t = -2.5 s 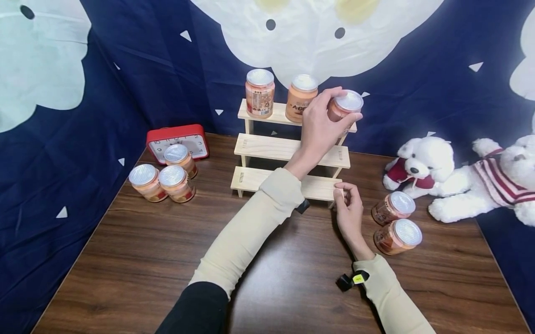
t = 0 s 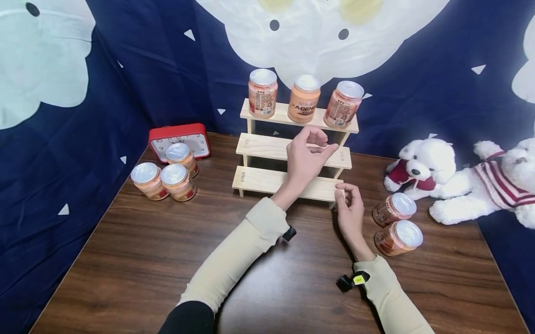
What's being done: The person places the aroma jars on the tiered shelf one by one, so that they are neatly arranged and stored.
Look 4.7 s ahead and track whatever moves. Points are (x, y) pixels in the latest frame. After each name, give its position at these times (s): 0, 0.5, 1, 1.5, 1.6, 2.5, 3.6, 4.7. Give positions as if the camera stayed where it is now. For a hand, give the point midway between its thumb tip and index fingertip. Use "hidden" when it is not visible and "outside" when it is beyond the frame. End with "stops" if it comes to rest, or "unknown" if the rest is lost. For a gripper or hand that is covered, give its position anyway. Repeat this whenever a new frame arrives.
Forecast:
left hand: (325, 141) (308, 168) (284, 180) (257, 180) (252, 179) (163, 160) (135, 171) (135, 175)

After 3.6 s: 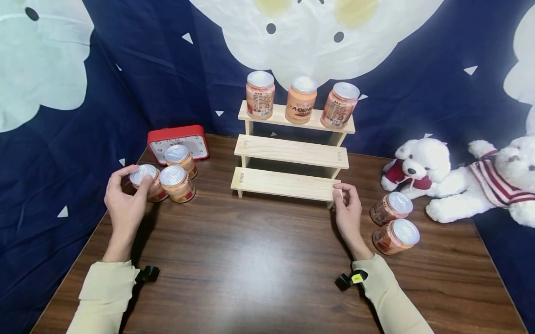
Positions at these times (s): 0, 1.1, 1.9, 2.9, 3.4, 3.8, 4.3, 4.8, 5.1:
orange aroma jar with silver lid: (149, 183) (149, 183) (127, 174) (194, 168) (238, 168) (265, 171) (291, 167) (313, 158) (316, 153)
left hand: (134, 173) (134, 176) (113, 164) (185, 161) (233, 163) (263, 165) (290, 160) (311, 148) (314, 142)

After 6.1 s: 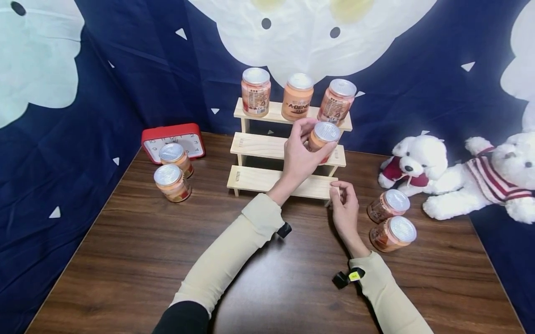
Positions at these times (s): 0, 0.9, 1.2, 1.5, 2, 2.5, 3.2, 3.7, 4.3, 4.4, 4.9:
left hand: (319, 131) (321, 131) (320, 131) (315, 136) (302, 152) (282, 172) (231, 173) (199, 171) (163, 169) (160, 170) (160, 172)

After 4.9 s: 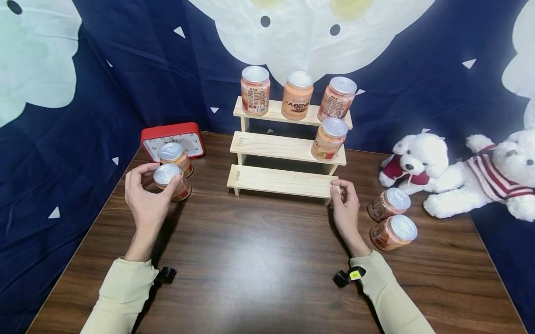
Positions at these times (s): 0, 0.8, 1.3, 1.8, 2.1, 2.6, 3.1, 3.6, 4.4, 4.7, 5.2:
orange aroma jar with silver lid: (172, 182) (172, 182) (172, 182) (177, 183) (181, 182) (195, 173) (221, 164) (246, 156) (275, 144) (281, 141) (288, 137)
left hand: (160, 172) (166, 179) (166, 179) (171, 180) (177, 178) (191, 168) (218, 159) (246, 151) (274, 137) (280, 135) (284, 129)

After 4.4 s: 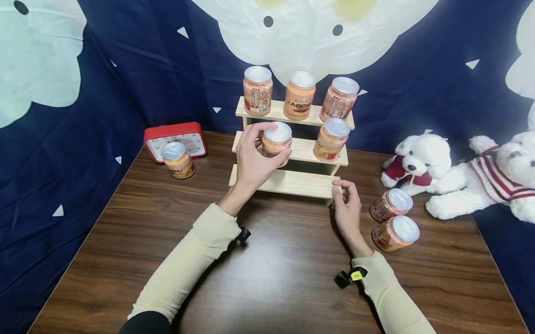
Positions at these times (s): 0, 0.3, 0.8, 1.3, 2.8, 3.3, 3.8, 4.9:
orange aroma jar with silver lid: (277, 144) (283, 141) (291, 137) (296, 134) stops
left hand: (277, 137) (282, 135) (286, 129) (288, 127) (275, 141) (250, 152) (215, 149) (171, 151)

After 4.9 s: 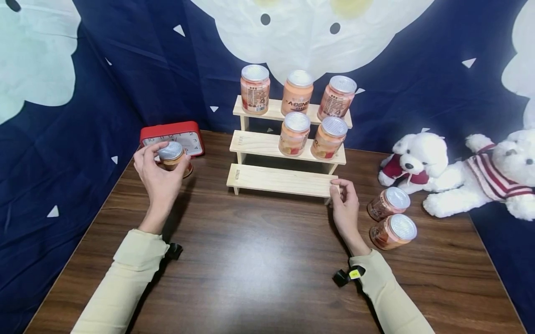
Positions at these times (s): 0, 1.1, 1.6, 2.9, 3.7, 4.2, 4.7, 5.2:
orange aroma jar with silver lid: (175, 159) (175, 160) (178, 161) (202, 149) (223, 138) (239, 135) (250, 133) (254, 130)
left hand: (168, 150) (167, 156) (171, 156) (195, 140) (218, 129) (235, 126) (245, 125) (243, 120)

